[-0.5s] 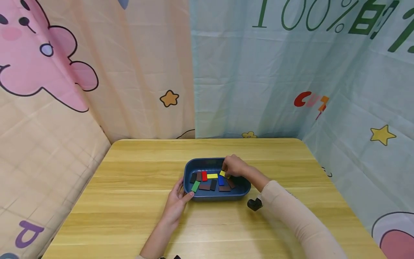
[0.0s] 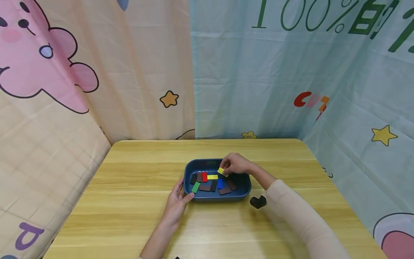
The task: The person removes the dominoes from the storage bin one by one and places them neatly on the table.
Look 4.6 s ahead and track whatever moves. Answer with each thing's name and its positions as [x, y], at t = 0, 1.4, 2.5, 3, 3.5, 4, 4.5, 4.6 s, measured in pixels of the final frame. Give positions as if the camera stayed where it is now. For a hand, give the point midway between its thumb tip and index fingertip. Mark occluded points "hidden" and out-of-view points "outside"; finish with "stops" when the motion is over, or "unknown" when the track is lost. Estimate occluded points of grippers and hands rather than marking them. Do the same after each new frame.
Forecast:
yellow domino: [222, 171] [262, 171] [263, 174] stops
right hand: [220, 173] [261, 171] [263, 173] [259, 166] [250, 161] [236, 161] [226, 167] [225, 168]

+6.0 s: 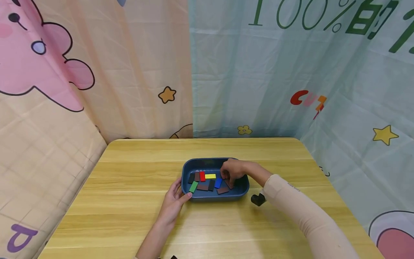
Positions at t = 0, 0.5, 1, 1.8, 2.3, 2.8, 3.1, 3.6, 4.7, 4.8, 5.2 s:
brown domino: [229, 183] [228, 183] [224, 178] [227, 172] [236, 162] [250, 159] [262, 162] [271, 170] stops
right hand: [226, 184] [224, 182] [219, 175] [221, 170] [232, 160] [248, 158] [259, 161] [268, 168] [268, 166] [266, 164] [255, 160]

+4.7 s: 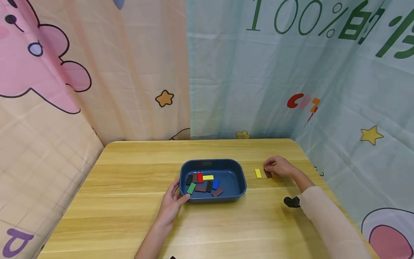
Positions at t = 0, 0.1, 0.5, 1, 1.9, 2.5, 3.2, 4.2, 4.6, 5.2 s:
blue domino: [215, 184] [215, 184] [215, 184] [215, 184] [215, 184] [215, 184] [218, 180] [224, 171] [230, 168] [241, 165]
right hand: [264, 168] [263, 167] [251, 163] [238, 161] [217, 172] [214, 183] [213, 178] [220, 169] [226, 166] [238, 162]

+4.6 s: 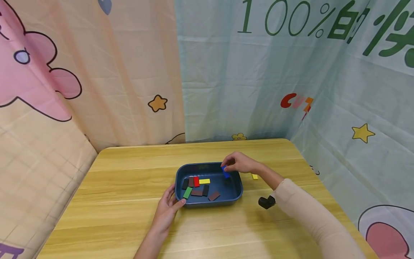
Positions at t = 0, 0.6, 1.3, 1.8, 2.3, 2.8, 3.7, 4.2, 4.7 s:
blue domino: [225, 172] [236, 168] [257, 167] [268, 172] stops
right hand: [222, 169] [233, 165] [256, 164] [267, 169] [268, 171] [269, 170] [249, 162] [232, 162] [219, 169]

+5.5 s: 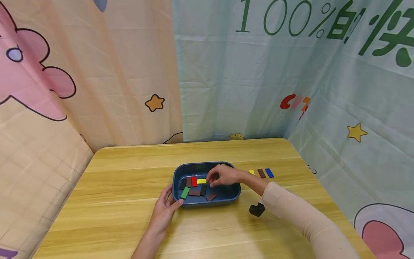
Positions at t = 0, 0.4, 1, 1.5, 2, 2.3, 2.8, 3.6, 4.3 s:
brown domino: [212, 196] [211, 197] [209, 195] [210, 184] [216, 174] [220, 171] [231, 166] [257, 161] [275, 168]
right hand: [207, 186] [207, 195] [209, 196] [208, 185] [215, 176] [219, 172] [229, 167] [255, 161] [274, 167]

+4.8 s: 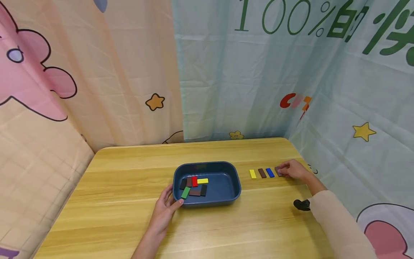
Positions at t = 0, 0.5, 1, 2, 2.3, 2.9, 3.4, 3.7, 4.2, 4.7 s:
right hand: [279, 171] [279, 171] [276, 167] [251, 164] [242, 163] [223, 166] [210, 174] [207, 176] [201, 180] [201, 185]

